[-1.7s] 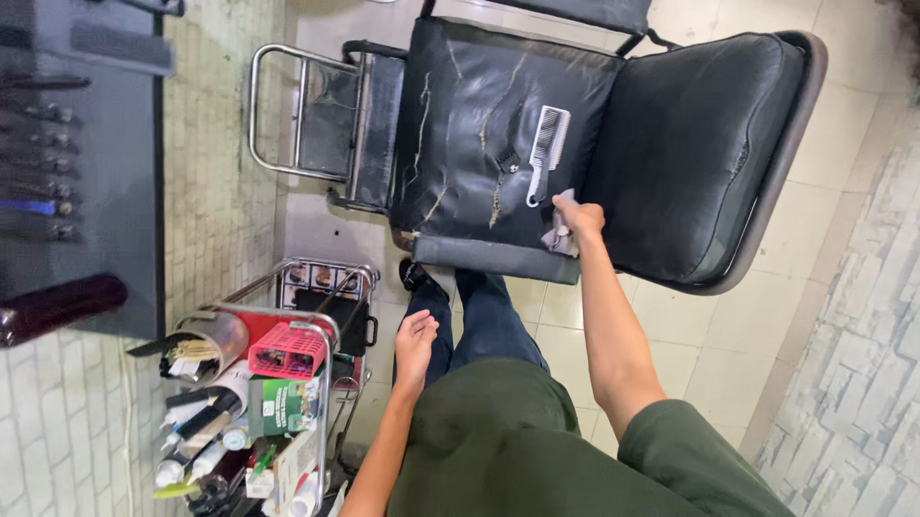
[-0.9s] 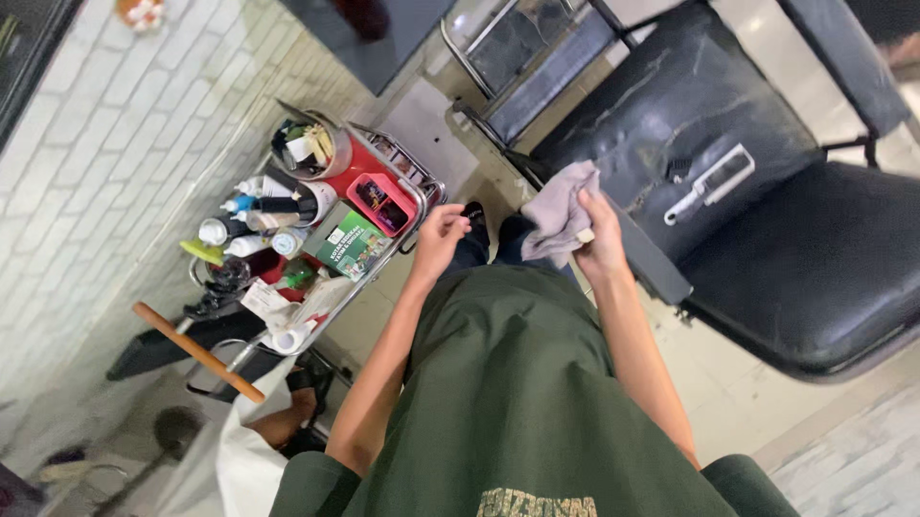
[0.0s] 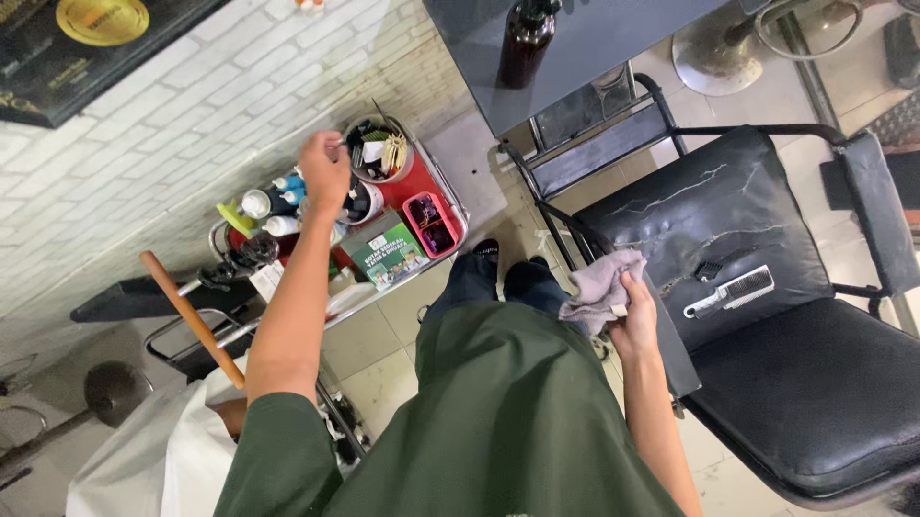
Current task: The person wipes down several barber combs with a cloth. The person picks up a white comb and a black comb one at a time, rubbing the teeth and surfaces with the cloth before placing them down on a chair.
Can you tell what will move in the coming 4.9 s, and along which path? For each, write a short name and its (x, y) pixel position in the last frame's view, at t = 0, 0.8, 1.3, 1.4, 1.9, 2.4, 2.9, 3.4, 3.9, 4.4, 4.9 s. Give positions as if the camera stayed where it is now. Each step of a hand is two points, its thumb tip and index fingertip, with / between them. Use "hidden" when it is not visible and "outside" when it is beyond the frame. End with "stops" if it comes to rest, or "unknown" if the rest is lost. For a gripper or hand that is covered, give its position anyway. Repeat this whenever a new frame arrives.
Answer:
grey-lilac cloth: (601, 292) (588, 283) (573, 249) (576, 241) (644, 229) (766, 273) (826, 297) (847, 286) (879, 288) (837, 276) (872, 292)
black comb with handle: (381, 115) (370, 117) (396, 130) (430, 160) hidden hidden hidden hidden (662, 283) (657, 275) (653, 268)
left hand: (342, 146)/(336, 136) (352, 96)/(349, 101) (323, 125)/(333, 125) (359, 142)/(365, 140) (587, 240)/(603, 235) (686, 265)/(701, 268) (747, 293)/(764, 291) (765, 286)/(769, 276) (781, 288)/(771, 275) (745, 278)/(738, 317) (763, 310)/(772, 303)
right hand: (627, 274)/(619, 262) (615, 268)/(608, 260) (600, 250)/(596, 219) (589, 247)/(594, 214) (648, 271)/(671, 232) (720, 314)/(765, 280) (760, 325)/(823, 316) (799, 319)/(893, 298) (913, 303)/(892, 281) (816, 281)/(857, 283) (866, 312)/(884, 302)

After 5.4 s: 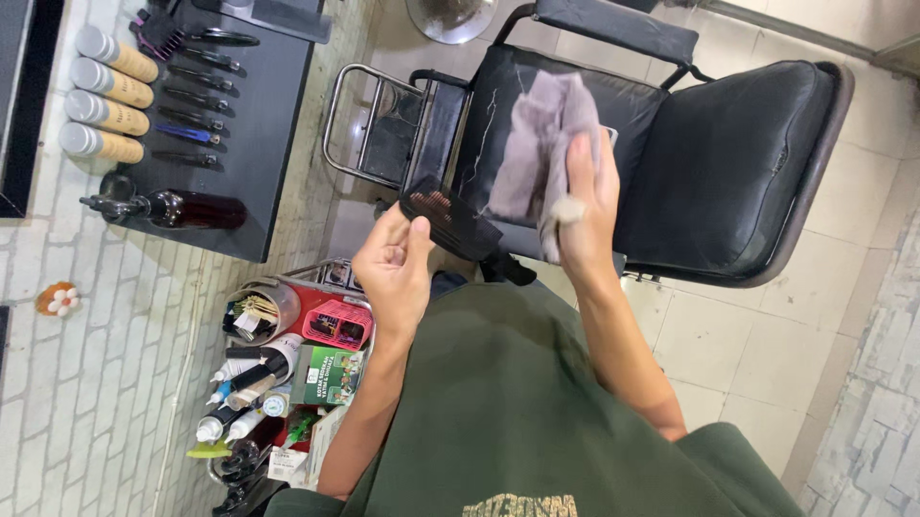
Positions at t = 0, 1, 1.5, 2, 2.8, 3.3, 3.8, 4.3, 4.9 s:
grey-lilac cloth: (543, 151) (494, 200) (511, 208) (538, 217) (474, 224) (541, 167) (538, 194) (585, 178) (612, 198)
black comb with handle: (463, 230) (443, 209) (434, 209) (409, 213) (450, 302) (463, 194) (485, 188) (548, 170) (583, 199)
left hand: (426, 223)/(424, 197) (401, 214)/(392, 185) (376, 210)/(361, 181) (374, 187)/(362, 159) (475, 239)/(490, 239) (479, 230)/(486, 214) (514, 244)/(523, 242) (568, 261)/(570, 242) (589, 288)/(594, 272)
right hand: (580, 141)/(562, 123) (492, 215)/(509, 196) (501, 226)/(522, 206) (572, 188)/(536, 168) (473, 234)/(489, 210) (575, 160)/(561, 172) (530, 205)/(556, 191) (579, 195)/(597, 183) (616, 205)/(624, 198)

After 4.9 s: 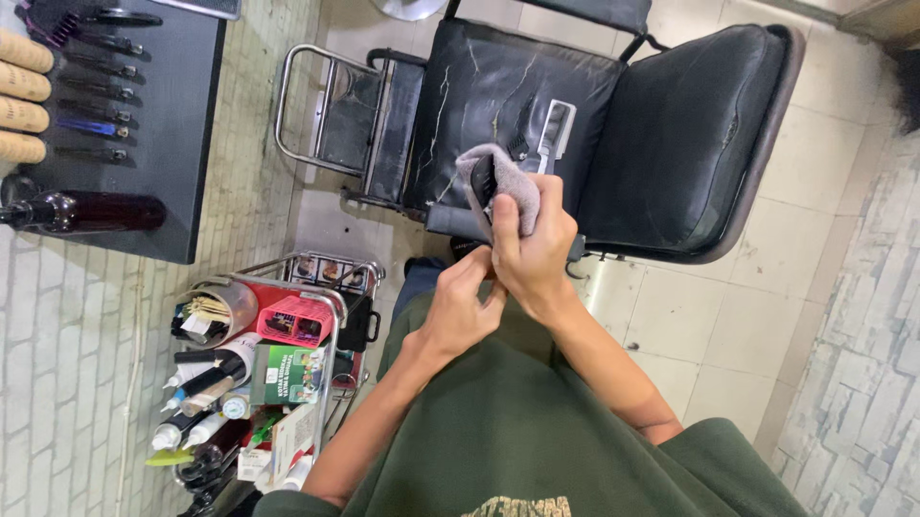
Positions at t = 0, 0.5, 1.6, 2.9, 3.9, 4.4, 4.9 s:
grey-lilac cloth: (503, 182) (541, 164) (523, 222) (626, 197) (607, 225) (584, 214) (452, 249)
black comb with handle: (484, 184) (522, 268) (516, 271) (539, 134) (540, 118) (539, 137) (539, 137)
left hand: (500, 276)/(499, 260) (520, 278)/(514, 268) (516, 271)/(520, 254) (537, 154)/(531, 143) (531, 134)/(524, 128) (465, 170)/(462, 164) (363, 291)/(363, 284)
right hand: (504, 189)/(519, 181) (574, 140)/(547, 134) (524, 235)/(540, 216) (663, 182)/(641, 175) (639, 218)/(618, 215) (622, 201)/(593, 193) (478, 235)/(452, 228)

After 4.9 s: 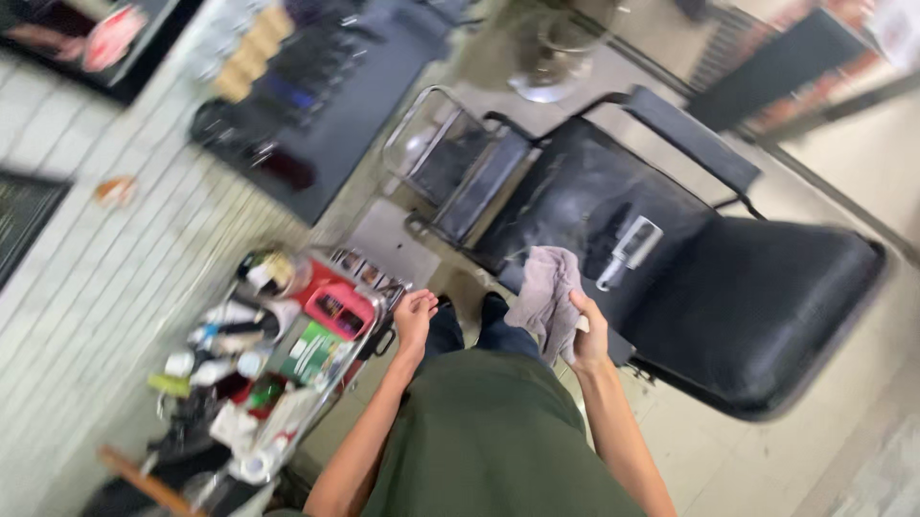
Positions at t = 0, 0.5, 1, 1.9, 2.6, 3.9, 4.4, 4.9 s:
grey-lilac cloth: (546, 294) (457, 311) (459, 310) (439, 313) (433, 312) (382, 290) (410, 303) (585, 261)
long black wide-tooth comb: (261, 316) (261, 316) (261, 316) (242, 347) (205, 348) (400, 267) (428, 321) (527, 269)
left hand: (425, 297)/(427, 291) (331, 333)/(336, 331) (215, 351)/(199, 350) (198, 358)/(194, 357) (115, 374)/(110, 369) (349, 258)/(354, 252) (385, 257)/(391, 253) (451, 319)/(450, 287)
right hand: (578, 293)/(551, 278) (471, 293)/(454, 288) (473, 292)/(455, 292) (452, 296)/(435, 293) (445, 299)/(436, 288) (369, 306)/(381, 272) (397, 303)/(413, 282) (594, 277)/(595, 246)

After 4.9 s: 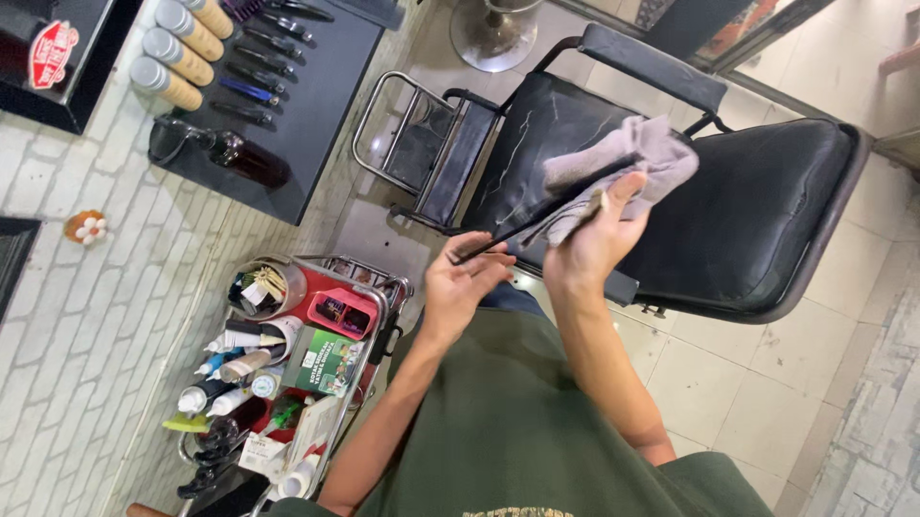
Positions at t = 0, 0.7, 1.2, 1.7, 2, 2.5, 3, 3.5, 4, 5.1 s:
grey-lilac cloth: (625, 169) (777, 136) (623, 213) (653, 204) (615, 233) (630, 204) (676, 204) (660, 201) (657, 214) (639, 198)
long black wide-tooth comb: (546, 211) (564, 218) (567, 224) (587, 256) (577, 232) (597, 220) (620, 257) (625, 246) hidden (619, 276)
left hand: (498, 266)/(487, 237) (529, 214)/(523, 223) (554, 220)/(549, 218) (562, 222)/(562, 226) (580, 230)/(569, 245) (616, 244)/(604, 253) (614, 244)/(596, 262) (640, 280)/(643, 255) (636, 277)/(638, 254) (622, 270)/(622, 262)
right hand: (641, 180)/(630, 153) (789, 145)/(787, 144) (601, 233)/(627, 215) (665, 209)/(656, 201) (594, 248)/(625, 232) (649, 227)/(644, 219) (703, 194)/(688, 174) (667, 208)/(659, 219) (681, 221)/(681, 196) (651, 190)/(640, 207)

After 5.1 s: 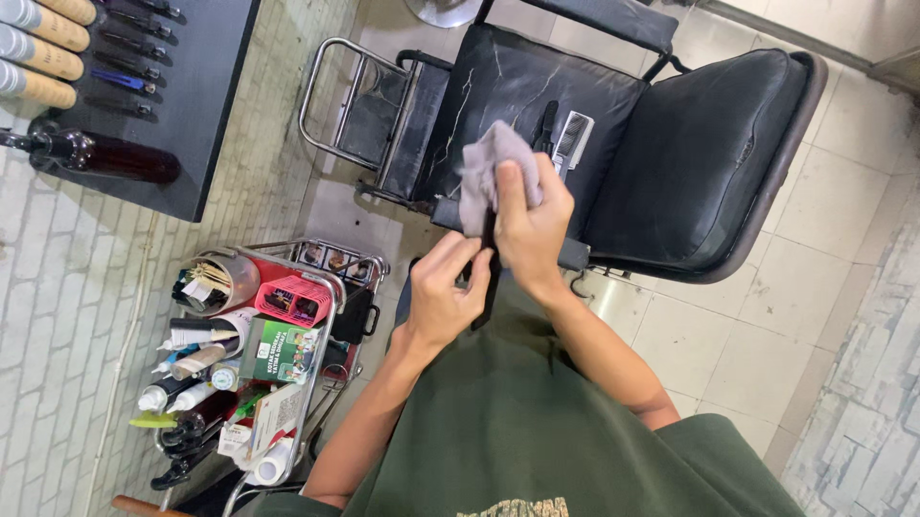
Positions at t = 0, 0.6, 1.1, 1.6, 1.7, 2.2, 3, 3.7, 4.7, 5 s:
grey-lilac cloth: (496, 172) (538, 188) (539, 192) (470, 189) (470, 184) (443, 142) (429, 104) (424, 122) (399, 115) (421, 134)
long black wide-tooth comb: (487, 258) (448, 196) (422, 174) (412, 177) (403, 177) (410, 146) (402, 170) (395, 190) (417, 215) (426, 204)
left hand: (485, 253)/(480, 245) (434, 227)/(445, 212) (455, 229)/(419, 208) (457, 225)/(450, 226) (450, 229)/(442, 229) (446, 224)/(441, 208) (425, 232)/(420, 213) (399, 223)/(392, 213) (416, 242)/(412, 229) (418, 243)/(414, 227)
right hand: (503, 163)/(502, 180) (580, 161)/(554, 140) (572, 170)/(545, 158) (458, 210)/(484, 184) (455, 200)/(481, 185) (452, 163)/(461, 144) (422, 125)/(436, 115) (456, 98)/(435, 99) (411, 102)/(415, 113) (432, 101)/(438, 85)

